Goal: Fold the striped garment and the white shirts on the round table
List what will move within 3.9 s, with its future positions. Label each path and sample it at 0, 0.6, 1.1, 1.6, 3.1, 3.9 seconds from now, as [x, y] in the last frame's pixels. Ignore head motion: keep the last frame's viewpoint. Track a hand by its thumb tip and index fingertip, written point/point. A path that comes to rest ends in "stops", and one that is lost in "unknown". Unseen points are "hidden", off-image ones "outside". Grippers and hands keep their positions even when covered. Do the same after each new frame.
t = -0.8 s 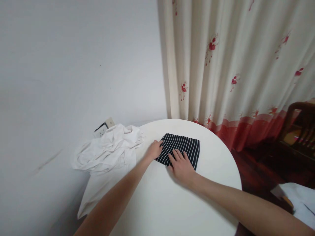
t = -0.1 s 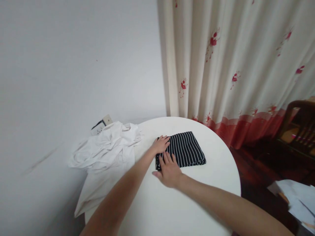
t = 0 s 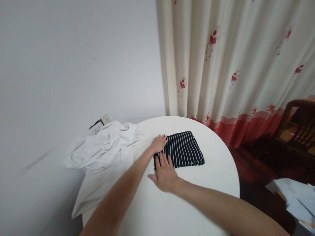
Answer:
black and white striped garment: [180, 150] [177, 151] [177, 151] [180, 151] [183, 127] [180, 123]
left hand: [168, 141]/[168, 137] [168, 141]/[169, 135] [173, 148]/[169, 140] [173, 147]/[169, 141] [160, 152]/[162, 145] [161, 155]/[163, 148]
right hand: [149, 175]/[156, 158] [179, 146]/[179, 137] [178, 143]/[179, 135] [187, 133]/[189, 130] [179, 134]/[179, 130] [165, 139]/[167, 133]

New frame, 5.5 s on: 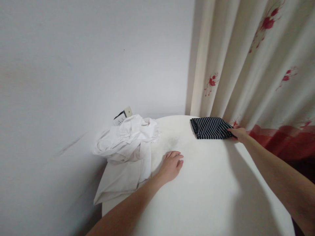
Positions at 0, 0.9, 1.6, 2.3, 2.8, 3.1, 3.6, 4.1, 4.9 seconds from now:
white collared shirt: [127, 134] [127, 134] [127, 134] [127, 134] [127, 134] [126, 137] [133, 147] [132, 144] [148, 146]
left hand: [181, 161]/[184, 158] [182, 166]/[185, 159] [179, 161]/[183, 159] [179, 164]/[183, 162] [142, 143]/[145, 139] [134, 143]/[140, 136] [172, 161]/[180, 155] [153, 150]/[154, 148] [176, 160]/[179, 149]
right hand: [227, 128]/[233, 131] [187, 132]/[192, 128] [188, 149]/[186, 142] [205, 154]/[199, 143] [204, 154]/[198, 145] [203, 153]/[198, 145] [202, 153]/[198, 146] [202, 153]/[197, 147] [190, 165]/[182, 156]

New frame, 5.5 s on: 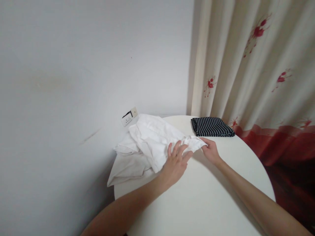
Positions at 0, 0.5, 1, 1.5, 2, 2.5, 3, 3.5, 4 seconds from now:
white collared shirt: [160, 139] [165, 135] [175, 133] [180, 134] [186, 136] [181, 138] [176, 134] [165, 139] [168, 135]
left hand: [187, 162]/[192, 153] [184, 156]/[183, 145] [168, 146]/[176, 137] [159, 139]/[160, 130] [151, 138]/[153, 130] [143, 132]/[142, 128] [143, 117]/[140, 117] [187, 154]/[190, 142] [152, 136]/[159, 132]
right hand: [198, 143]/[194, 140] [200, 144]/[198, 140] [212, 134]/[210, 133] [218, 131]/[217, 130] [237, 129]/[236, 129] unknown

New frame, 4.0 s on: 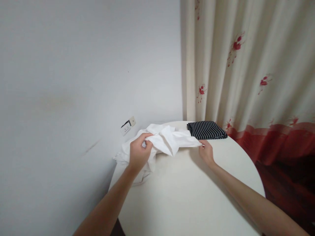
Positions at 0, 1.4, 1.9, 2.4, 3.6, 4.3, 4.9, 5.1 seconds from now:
white collared shirt: [163, 140] [198, 185] [200, 186] [196, 184] [181, 175] [190, 163] [194, 174] [196, 175]
left hand: [148, 142]/[154, 138] [161, 168]/[164, 157] [155, 149]/[155, 144] [155, 136]/[155, 137] [149, 108]/[151, 108] [153, 116]/[156, 116] [174, 125]/[174, 125] [178, 128]/[176, 127]
right hand: [201, 145]/[197, 140] [208, 145]/[211, 145] [248, 134]/[250, 136] [212, 141]/[210, 142] [179, 146]/[178, 147] [212, 111]/[212, 111] [201, 124]/[200, 121] [189, 133]/[188, 130]

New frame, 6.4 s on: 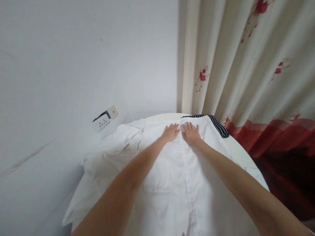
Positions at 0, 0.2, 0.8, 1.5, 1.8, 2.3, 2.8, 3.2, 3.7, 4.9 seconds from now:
white collared shirt: [187, 180] [187, 180] [187, 180] [187, 180] [187, 180] [189, 191] [194, 213] [194, 213] [191, 196] [193, 203]
left hand: [179, 130]/[179, 125] [176, 133]/[178, 127] [147, 210]/[156, 188] [141, 235]/[149, 214] outside outside outside outside [87, 200]/[87, 188] [140, 207]/[140, 192]
right hand: [183, 132]/[183, 125] [180, 137]/[178, 128] [177, 184]/[173, 171] [180, 186]/[175, 175] [180, 185]/[175, 175] outside outside outside outside [179, 191]/[175, 179]

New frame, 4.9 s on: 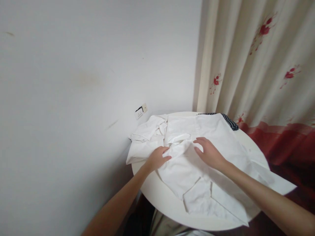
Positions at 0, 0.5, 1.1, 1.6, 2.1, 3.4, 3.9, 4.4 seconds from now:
left hand: [170, 157]/[170, 150] [156, 153]/[156, 154] [143, 164]/[146, 157] [150, 171]/[159, 164] [150, 171]/[161, 163] [160, 191]/[171, 190] [168, 142]/[170, 141] [167, 144]/[167, 142]
right hand: [196, 147]/[193, 142] [172, 135]/[172, 135] [191, 116]/[192, 115] [196, 131]/[198, 132] [213, 104]/[215, 105] [236, 127]/[237, 123] [226, 108]/[221, 106] [228, 109]/[227, 107]

